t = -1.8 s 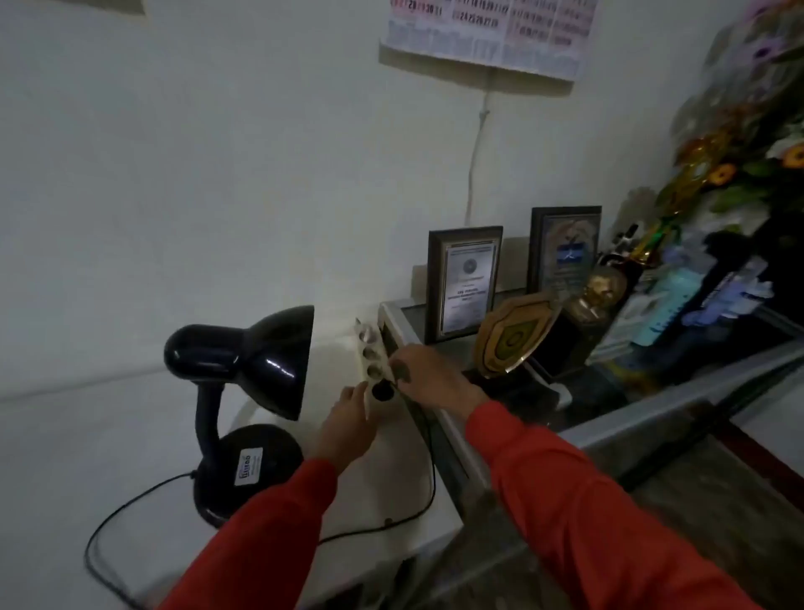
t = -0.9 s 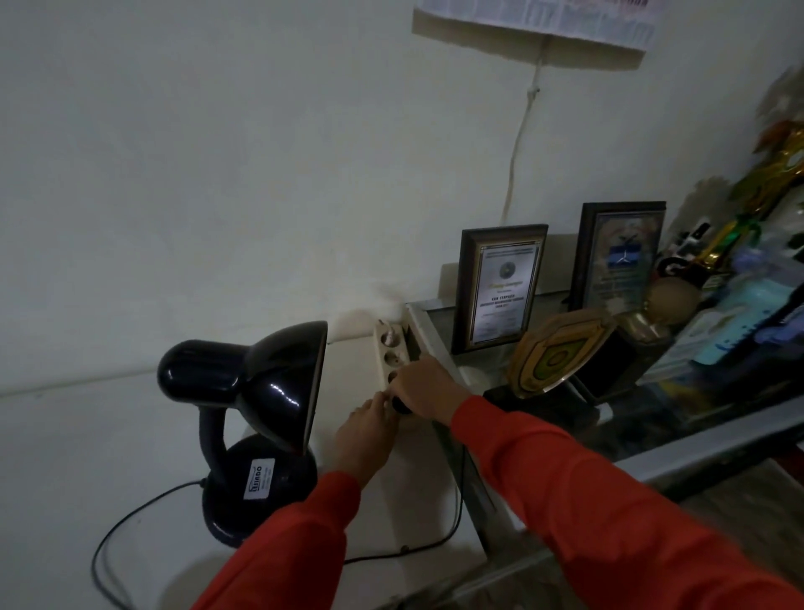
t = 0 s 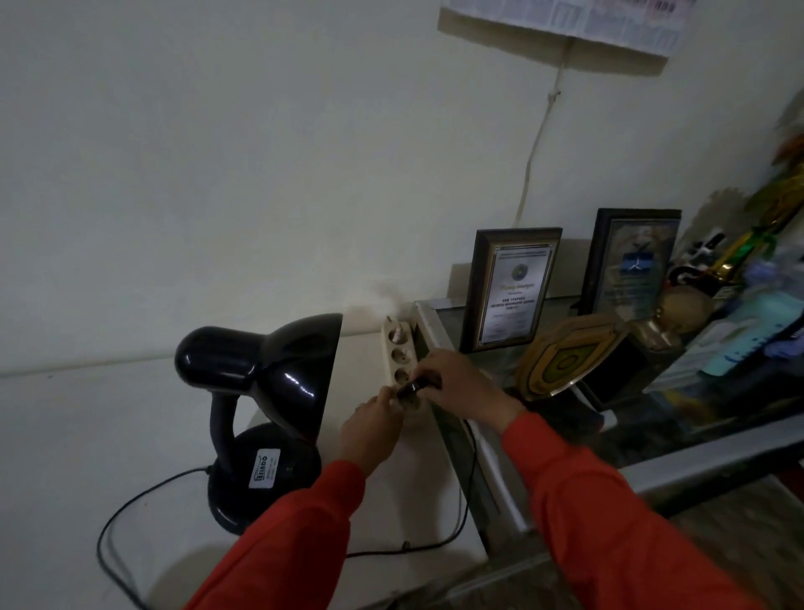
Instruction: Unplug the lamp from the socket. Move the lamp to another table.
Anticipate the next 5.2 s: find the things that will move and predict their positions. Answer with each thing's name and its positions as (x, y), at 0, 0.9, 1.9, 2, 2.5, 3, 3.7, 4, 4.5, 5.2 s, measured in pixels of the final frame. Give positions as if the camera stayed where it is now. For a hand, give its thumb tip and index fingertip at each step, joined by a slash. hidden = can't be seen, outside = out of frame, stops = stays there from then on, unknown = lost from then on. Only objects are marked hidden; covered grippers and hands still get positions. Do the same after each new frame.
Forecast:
black desk lamp: (247, 409) (247, 409) (252, 415) (247, 426) outside hidden hidden hidden hidden hidden
black two-pin lamp plug: (412, 386) (384, 418) (392, 520) (408, 534) outside hidden hidden hidden hidden hidden
left hand: (398, 406)/(395, 394) (170, 443)/(169, 427) (243, 390)/(256, 410) (230, 395)/(254, 417) outside unknown
right hand: (421, 392)/(413, 383) (387, 438)/(390, 402) (385, 545)/(379, 511) (398, 560)/(394, 525) outside unknown

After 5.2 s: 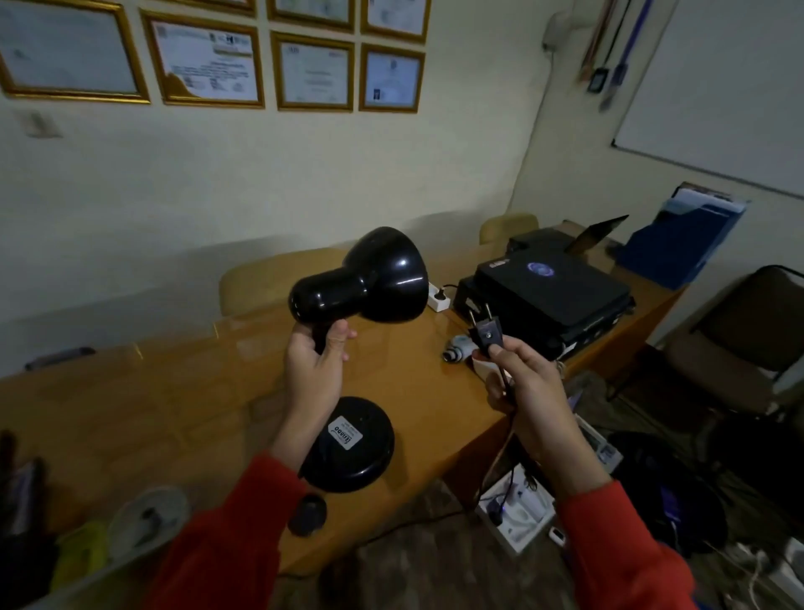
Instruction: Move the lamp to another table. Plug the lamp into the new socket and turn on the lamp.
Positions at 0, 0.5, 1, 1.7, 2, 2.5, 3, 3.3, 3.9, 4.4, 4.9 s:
black desk lamp: (348, 346) (372, 269) (387, 274) (412, 301) stops
black two-pin lamp plug: (486, 333) (461, 245) (461, 247) (467, 263) (464, 263) (466, 257) (455, 261) (443, 271) (432, 288) stops
left hand: (341, 319)/(343, 315) (369, 256)/(368, 256) (386, 271)/(390, 275) (426, 290)/(401, 301) (419, 310)/(410, 288) (452, 344)/(448, 338) (445, 316)/(441, 312) (426, 325)/(414, 317) (428, 326)/(413, 322) (427, 333)/(413, 320) (433, 324)/(429, 323)
right hand: (488, 345)/(476, 339) (465, 250)/(455, 247) (464, 252)/(458, 250) (472, 265)/(464, 265) (471, 266)/(464, 264) (473, 259)/(468, 254) (463, 256)/(458, 254) (449, 265)/(443, 265) (439, 277)/(434, 282) (432, 285)/(430, 288) (433, 281)/(428, 279)

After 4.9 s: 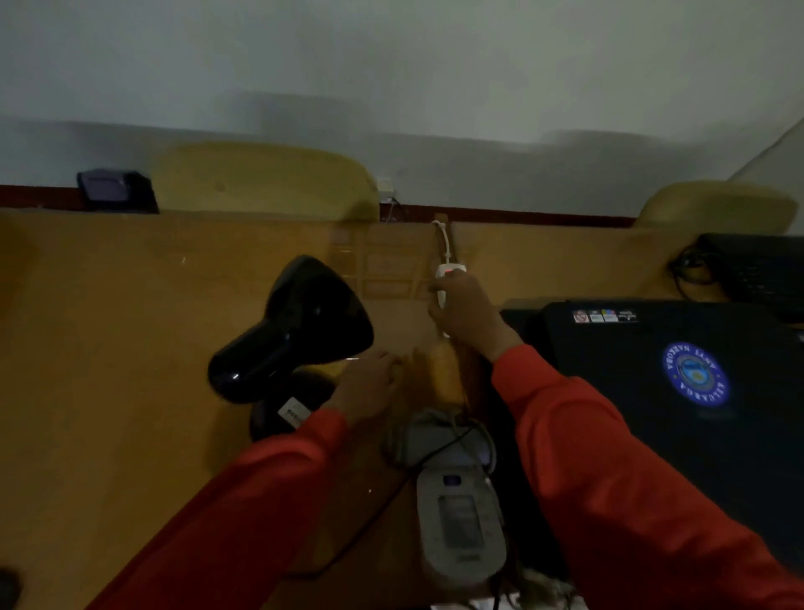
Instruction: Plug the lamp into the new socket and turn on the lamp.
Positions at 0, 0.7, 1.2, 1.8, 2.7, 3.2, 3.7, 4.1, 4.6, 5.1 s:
black desk lamp: (289, 352) (299, 355) (316, 358) (325, 419) (318, 462) (327, 471) (332, 466) (348, 423) stops
left hand: (398, 373)/(400, 361) (243, 455)/(256, 447) (263, 441)/(275, 419) (276, 525)/(287, 494) (317, 521)/(318, 462) (315, 520)/(318, 468) (315, 522)/(316, 472) (313, 522)/(322, 467) stops
right hand: (433, 299)/(433, 288) (258, 453)/(318, 402) (262, 444)/(321, 412) (292, 521)/(324, 461) (252, 545)/(324, 449) (277, 592)/(338, 499) (275, 585)/(328, 493) (288, 600)/(331, 515) (316, 573)/(331, 489) (336, 564)/(345, 488)

